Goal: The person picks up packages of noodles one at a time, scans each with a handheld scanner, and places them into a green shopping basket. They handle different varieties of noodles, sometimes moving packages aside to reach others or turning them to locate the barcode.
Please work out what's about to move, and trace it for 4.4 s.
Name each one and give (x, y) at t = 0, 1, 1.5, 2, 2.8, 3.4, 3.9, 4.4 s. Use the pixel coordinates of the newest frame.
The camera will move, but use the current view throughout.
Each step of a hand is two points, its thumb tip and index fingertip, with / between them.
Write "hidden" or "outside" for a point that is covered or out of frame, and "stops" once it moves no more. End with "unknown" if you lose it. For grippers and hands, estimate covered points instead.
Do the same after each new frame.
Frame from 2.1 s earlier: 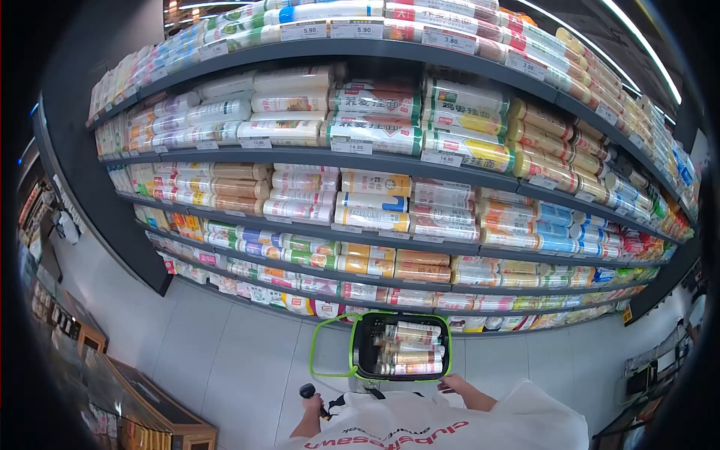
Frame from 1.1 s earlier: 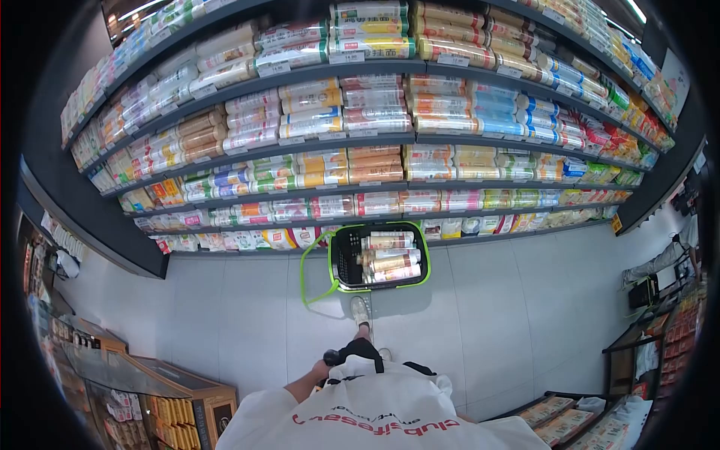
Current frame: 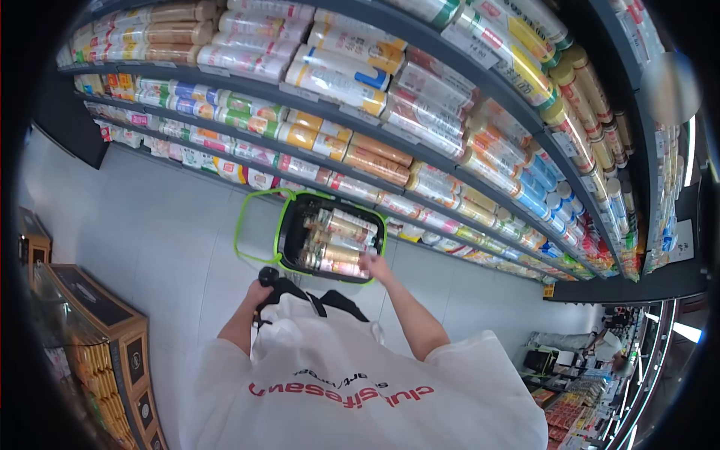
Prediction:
black handheld barcode scanner: (268, 276) (333, 313) (334, 313) (335, 302) (422, 287) (434, 273) (408, 263) (423, 262)
tan noodle roll with brown ends: (341, 255) (338, 254) (326, 248) (401, 225) (434, 236) (432, 239) (537, 211) (612, 171)
left hand: (272, 289)/(266, 285) (342, 324)/(332, 322) (344, 325)/(333, 323) (345, 314)/(337, 309) (431, 303)/(423, 288) (442, 293)/(436, 281) (415, 281)/(409, 275) (433, 279)/(419, 270)
right hand: (362, 257)/(360, 262) (349, 259)/(348, 246) (330, 253)/(329, 242) (420, 222)/(426, 205) (467, 199)/(443, 201) (459, 204)/(437, 207) (544, 232)/(564, 194) (605, 160)/(616, 156)

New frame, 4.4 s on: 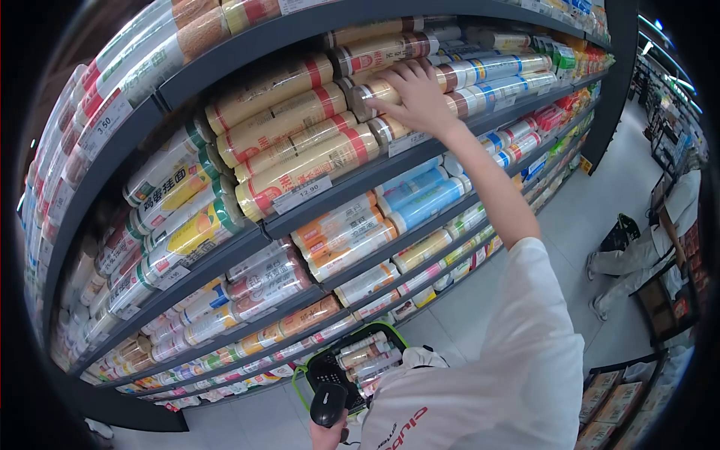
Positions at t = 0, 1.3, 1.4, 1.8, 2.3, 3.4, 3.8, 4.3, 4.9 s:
black handheld barcode scanner: (328, 404) outside outside outside outside outside (353, 435) (345, 424) (349, 413)
tan noodle roll with brown ends: (359, 356) (359, 356) (359, 356) (359, 356) (359, 360) (331, 398) (335, 391) (360, 240) (393, 60)
left hand: (345, 411)/(337, 408) outside outside outside outside outside (372, 443)/(362, 438) (364, 433)/(359, 430) (365, 424)/(351, 416)
right hand: (372, 103)/(381, 72) (380, 377)/(381, 370) (378, 374)/(381, 366) (367, 365)/(355, 350) (363, 365)/(356, 352) (312, 374)/(307, 407) (320, 371)/(312, 398) (364, 260)/(338, 212) (371, 58)/(395, 35)

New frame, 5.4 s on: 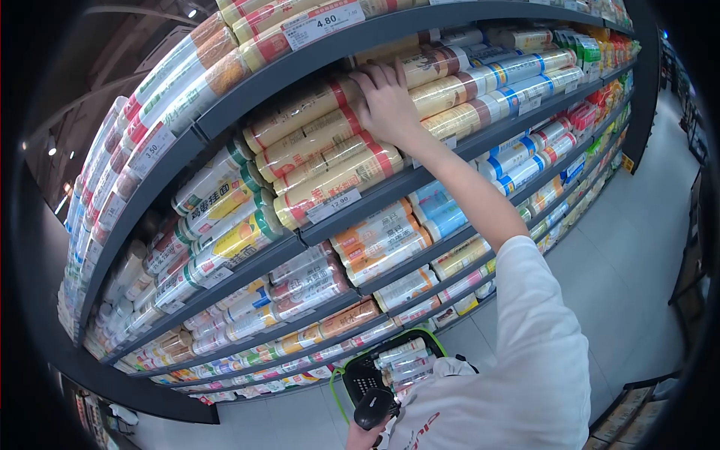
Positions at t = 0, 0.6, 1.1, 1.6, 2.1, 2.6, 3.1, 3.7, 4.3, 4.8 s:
black handheld barcode scanner: (374, 408) (369, 419) (365, 436) outside outside outside (325, 445) (319, 414) (340, 408) (333, 416)
white and pink noodle roll: hidden hidden hidden hidden hidden (403, 372) (367, 372) (361, 368) (372, 375) (352, 331)
left hand: (384, 420)/(376, 415) (383, 432)/(380, 427) (377, 443)/(373, 439) outside outside outside (335, 448)/(334, 448) (337, 418)/(331, 417) (357, 415)/(349, 409) (351, 421)/(347, 422)
right hand: (363, 98)/(356, 75) (364, 112)/(352, 88) (417, 370)/(417, 366) (404, 381)/(404, 369) (394, 380)/(391, 377) (401, 375)/(393, 367) (377, 357)/(385, 353) (367, 372)/(358, 380) (386, 362)/(360, 384) (352, 339)/(347, 336)

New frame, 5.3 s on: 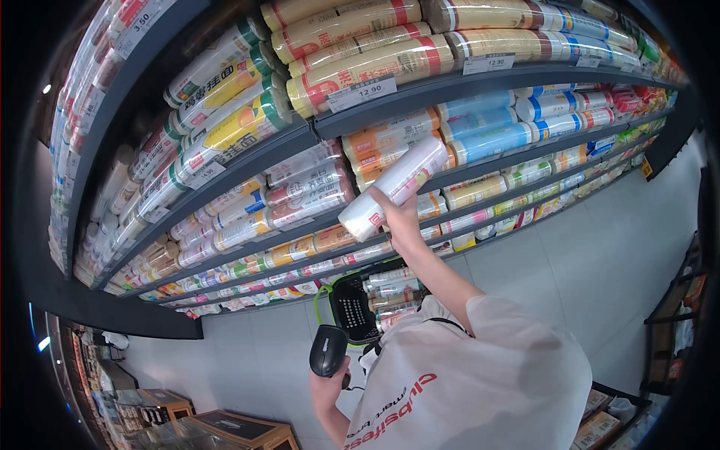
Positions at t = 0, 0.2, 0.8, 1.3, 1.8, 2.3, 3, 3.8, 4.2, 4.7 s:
black handheld barcode scanner: (328, 350) (333, 346) (341, 341) (346, 329) (344, 332) (312, 367) (252, 414) (247, 382) (286, 381) (336, 386)
white and pink noodle roll: (394, 188) (407, 189) (426, 228) (543, 195) (600, 178) (332, 267) (179, 244) (185, 245) hidden hidden
left hand: (348, 361)/(343, 357) (353, 358)/(347, 354) (358, 354)/(351, 346) (360, 344)/(355, 336) (361, 348)/(353, 334) (329, 376)/(322, 370) (263, 416)/(265, 416) (254, 387)/(254, 384) (292, 384)/(290, 383) (340, 387)/(336, 387)
right hand: (374, 191)/(390, 178) (394, 193)/(408, 179) (423, 220)/(411, 226) (535, 200)/(529, 182) (572, 162)/(585, 138) (327, 263)/(323, 258) (172, 251)/(179, 243) (202, 254)/(191, 235) (399, 318)/(411, 313) (419, 323)/(418, 305)

